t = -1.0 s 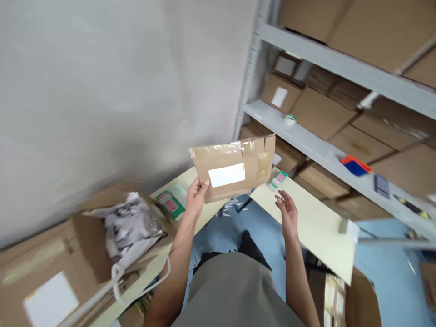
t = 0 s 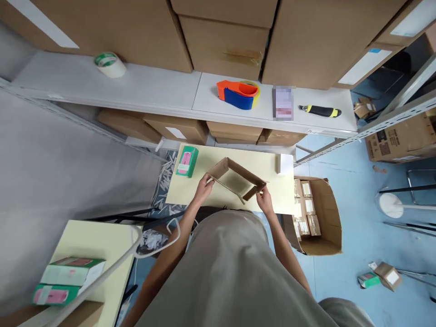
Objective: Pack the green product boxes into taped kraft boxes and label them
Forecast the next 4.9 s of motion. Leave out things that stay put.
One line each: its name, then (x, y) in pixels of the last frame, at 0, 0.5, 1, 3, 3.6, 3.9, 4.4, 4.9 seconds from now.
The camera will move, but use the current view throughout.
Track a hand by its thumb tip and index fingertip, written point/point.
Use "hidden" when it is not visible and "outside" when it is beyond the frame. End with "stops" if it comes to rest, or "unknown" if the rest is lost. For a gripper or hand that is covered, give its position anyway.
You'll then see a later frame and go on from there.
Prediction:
small kraft cardboard box with white label: (236, 180) (239, 183) (238, 184) (232, 175) (228, 188) stops
orange and blue tape dispenser: (238, 94) (238, 94) (238, 94) (238, 94) (238, 94) (235, 92) (231, 134) (235, 176)
left hand: (215, 180)/(215, 174) (220, 179)/(221, 173) (226, 188)/(222, 180) (219, 168)/(216, 168) (222, 130)/(222, 126) (234, 115)/(237, 109) (228, 162)/(227, 158) (231, 191)/(228, 188)
right hand: (256, 189)/(257, 184) (259, 181)/(258, 177) (252, 182)/(256, 173) (249, 169)/(249, 170) (242, 122)/(242, 107) (237, 106)/(237, 93) (232, 146)/(235, 138) (230, 188)/(232, 179)

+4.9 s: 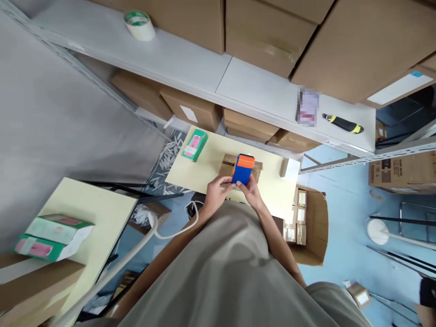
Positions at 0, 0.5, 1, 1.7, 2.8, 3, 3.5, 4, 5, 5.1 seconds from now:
small kraft cardboard box with white label: (230, 167) (230, 167) (230, 167) (230, 167) (232, 171) (235, 173) (242, 172) (247, 174) (243, 179) (243, 179)
orange and blue tape dispenser: (243, 170) (240, 177) (241, 180) (249, 163) (243, 167) (243, 168) (265, 172) (288, 180) (276, 127) (272, 109)
left hand: (237, 184)/(233, 180) (228, 161)/(232, 166) (234, 165)/(232, 168) (216, 153)/(215, 158) (220, 159)/(215, 154) (228, 154)/(229, 153) (231, 157)/(232, 158) (231, 158)/(232, 159) (265, 134)/(273, 127) (264, 124)/(274, 114)
right hand: (237, 180)/(238, 172) (238, 189)/(239, 183) (241, 185)/(247, 187) (246, 164)/(257, 169) (236, 169)/(246, 171) (236, 170)/(245, 172) (257, 175)/(264, 180) (276, 182)/(287, 186) (272, 133)/(274, 135) (267, 122)/(270, 121)

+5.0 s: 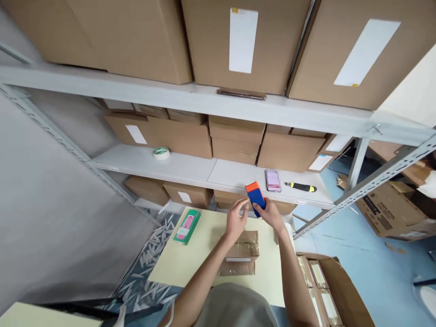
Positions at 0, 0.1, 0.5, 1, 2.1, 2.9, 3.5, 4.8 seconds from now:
small kraft cardboard box with white label: (241, 253) (241, 253) (241, 253) (236, 251) (232, 249) (234, 249) (229, 253) outside
orange and blue tape dispenser: (255, 198) (248, 188) (239, 175) (243, 177) stops
left hand: (247, 206)/(252, 200) (244, 199)/(250, 191) (244, 199)/(246, 189) (222, 240)/(219, 234) (209, 260)/(212, 250) (218, 259)/(218, 259) (213, 272)/(210, 253) outside
right hand: (254, 203)/(257, 204) (247, 196)/(250, 195) (242, 181)/(240, 174) (249, 233)/(260, 222) (253, 263)/(250, 261) (253, 249)/(253, 249) (248, 251)/(246, 254) outside

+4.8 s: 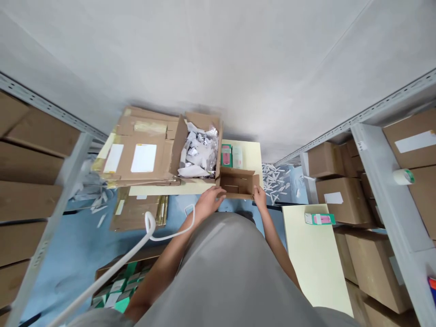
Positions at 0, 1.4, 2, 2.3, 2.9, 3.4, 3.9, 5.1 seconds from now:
white paper strip: hidden (193, 154) (230, 181) (233, 183) (238, 183) (285, 176) hidden hidden
clear crinkled plastic wrap: hidden hidden hidden hidden hidden hidden (207, 148) (239, 177)
left hand: (223, 194)/(225, 191) (195, 150)/(197, 154) (231, 182)/(230, 186) (236, 187)/(234, 192) (232, 182)/(236, 181) (224, 160)/(227, 155) (219, 157)/(211, 153) (223, 168)/(221, 167)
right hand: (254, 184)/(252, 186) (254, 183)/(252, 188) (236, 180)/(237, 170) (237, 183)/(236, 179) (245, 181)/(242, 182) (288, 171)/(287, 170) (263, 170)/(262, 171) (260, 178)/(263, 176)

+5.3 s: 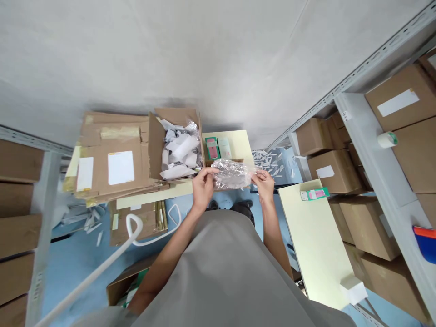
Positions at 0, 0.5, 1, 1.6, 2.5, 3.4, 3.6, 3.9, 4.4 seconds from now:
small kraft cardboard box with white label: (226, 174) (226, 174) (226, 174) (227, 169) (266, 203) (326, 237) (326, 237) (325, 236) (321, 235)
clear crinkled plastic wrap: (232, 174) (226, 175) (222, 173) (230, 172) (267, 199) (327, 234) stops
left hand: (212, 170)/(217, 173) (218, 179)/(218, 172) (214, 180)/(214, 173) (227, 173)/(227, 165) (252, 195)/(253, 184) (317, 219)/(319, 211) (321, 211)/(317, 203) (315, 201)/(311, 185) (315, 200)/(316, 192)
right hand: (250, 172)/(255, 172) (240, 171)/(236, 172) (227, 175)/(225, 171) (235, 174)/(232, 166) (281, 217)/(276, 220) (336, 259)/(332, 264) (336, 259)/(330, 261) (339, 259)/(334, 255) (355, 264)/(347, 258)

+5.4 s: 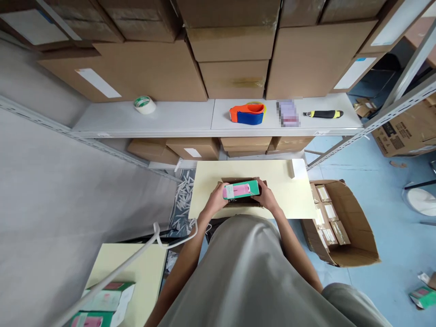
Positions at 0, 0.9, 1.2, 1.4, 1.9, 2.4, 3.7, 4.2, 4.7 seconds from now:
small kraft cardboard box with white label: (242, 195) (242, 193) (243, 192) (240, 195) (181, 241) (123, 323) outside outside outside
green and pink product box: (241, 190) (241, 193) (241, 193) (239, 195) (180, 243) (124, 325) outside stops
left hand: (224, 200)/(230, 185) (224, 194)/(228, 185) (220, 192)/(217, 190) (216, 198)/(217, 198) (159, 270)/(161, 268) outside outside outside outside
right hand: (253, 197)/(254, 178) (258, 192)/(257, 186) (263, 191)/(269, 189) (260, 194)/(261, 195) (200, 219)/(206, 218) (137, 281)/(142, 277) (109, 322)/(125, 307) (106, 320)/(122, 306) outside/(107, 321)

